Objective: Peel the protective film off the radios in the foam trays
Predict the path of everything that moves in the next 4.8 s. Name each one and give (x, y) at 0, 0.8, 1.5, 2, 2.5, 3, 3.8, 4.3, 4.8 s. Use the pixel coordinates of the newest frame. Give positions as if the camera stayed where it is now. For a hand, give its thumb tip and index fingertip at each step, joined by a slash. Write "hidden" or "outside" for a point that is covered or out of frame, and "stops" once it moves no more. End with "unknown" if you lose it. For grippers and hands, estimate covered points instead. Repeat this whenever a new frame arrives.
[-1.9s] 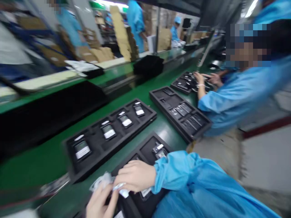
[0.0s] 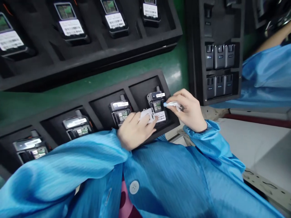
small white and blue cloth: (172, 105) (161, 107) (158, 107) (156, 106) (166, 106) (179, 100) (161, 114) (127, 121) (124, 120)
bunch of translucent white gaskets: (147, 115) (148, 115) (149, 115) (149, 113) (149, 115) (104, 131) (119, 133) (120, 128) (122, 128)
left hand: (154, 126)/(157, 117) (154, 125)/(158, 117) (155, 125)/(156, 118) (156, 126)/(157, 118) (154, 127)/(158, 117) (119, 140)/(123, 129) (128, 139)/(130, 133) (127, 137)/(130, 127) (126, 135)/(129, 131)
right hand: (168, 106)/(167, 103) (162, 103)/(158, 104) (166, 106)/(155, 109) (165, 106)/(155, 110) (166, 104)/(162, 103) (173, 102)/(174, 100) (161, 115)/(162, 108) (127, 120)/(128, 119) (125, 120)/(128, 120)

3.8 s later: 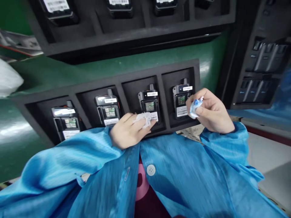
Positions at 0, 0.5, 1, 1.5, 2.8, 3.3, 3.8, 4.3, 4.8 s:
small white and blue cloth: (196, 107) (153, 108) (150, 107) (152, 110) (185, 96) (162, 109) (151, 110) stops
bunch of translucent white gaskets: (143, 119) (144, 114) (146, 114) (148, 114) (141, 115) (142, 114) (145, 113) stops
left hand: (151, 126)/(155, 120) (148, 124)/(154, 115) (150, 122)/(151, 119) (150, 122)/(152, 119) (149, 126)/(155, 115) (149, 126)/(154, 115) (149, 122)/(152, 117) stops
right hand: (197, 108)/(197, 102) (154, 107)/(154, 107) (152, 107)/(153, 108) (153, 108)/(151, 108) (182, 98)/(190, 97) (162, 108)/(160, 104) (152, 108)/(151, 106) stops

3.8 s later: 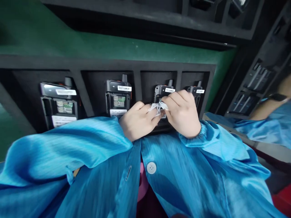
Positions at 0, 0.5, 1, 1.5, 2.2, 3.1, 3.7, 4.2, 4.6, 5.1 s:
small white and blue cloth: (164, 106) (164, 106) (165, 106) (164, 105) (210, 107) (189, 116) (134, 109) (123, 113) (125, 111) (131, 113)
bunch of translucent white gaskets: (156, 109) (157, 108) (157, 108) (157, 107) (152, 109) (94, 114) (111, 119) (117, 118) stops
left hand: (159, 118)/(161, 113) (158, 116)/(160, 113) (159, 116)/(161, 112) (158, 116)/(160, 113) (156, 122)/(165, 111) (114, 127)/(117, 117) (124, 130)/(127, 119) (122, 127)/(126, 120) stops
right hand: (166, 105)/(163, 103) (167, 105)/(164, 104) (167, 105)/(162, 103) (167, 104)/(162, 102) (203, 106)/(205, 106) (194, 114)/(192, 108) (130, 109)/(129, 108) (121, 110)/(123, 109) (125, 110)/(126, 109) (129, 110)/(128, 111)

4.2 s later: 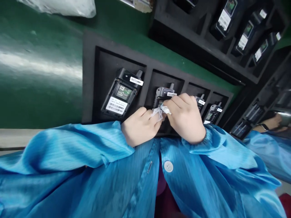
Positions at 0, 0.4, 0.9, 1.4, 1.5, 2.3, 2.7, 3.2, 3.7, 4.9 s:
small white and blue cloth: (165, 110) (167, 108) (170, 110) (201, 110) (196, 113) (171, 116) (167, 117) (164, 113) (164, 117) (139, 97)
bunch of translucent white gaskets: (157, 113) (158, 112) (159, 112) (156, 112) (155, 112) (161, 102) (154, 103) (153, 102) (151, 105) (113, 106)
left hand: (161, 121)/(163, 116) (162, 119)/(163, 117) (163, 119)/(163, 116) (160, 122)/(167, 115) (159, 124)/(166, 115) (175, 124)/(172, 124) (174, 130)/(171, 124) (174, 130)/(168, 121) (168, 127)/(166, 125) (119, 117)/(124, 110)
right hand: (166, 106)/(164, 106) (169, 107)/(166, 107) (170, 109)/(166, 109) (195, 112)/(198, 109) (193, 115)/(196, 111) (190, 126)/(185, 120) (181, 127)/(183, 130) (175, 133)/(180, 133) (173, 128)/(177, 123) (127, 97)/(127, 100)

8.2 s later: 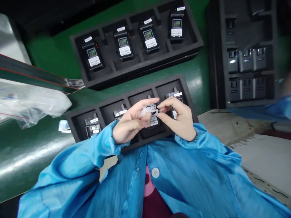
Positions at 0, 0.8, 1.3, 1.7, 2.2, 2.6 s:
bunch of translucent white gaskets: (149, 111) (151, 108) (152, 104) (157, 101) (163, 102) (164, 103)
single translucent gasket: hidden (158, 113) (174, 106) (176, 104) stops
left hand: (148, 125)/(157, 100) (154, 105)/(159, 99) (157, 104)/(163, 98) (168, 120)/(170, 115) (171, 120)/(174, 109) (172, 121)/(175, 108)
right hand: (158, 113)/(159, 110) (165, 113)/(164, 112) (183, 106)/(183, 107) (180, 103)/(181, 104) (182, 99)/(181, 100) (183, 100)/(182, 98)

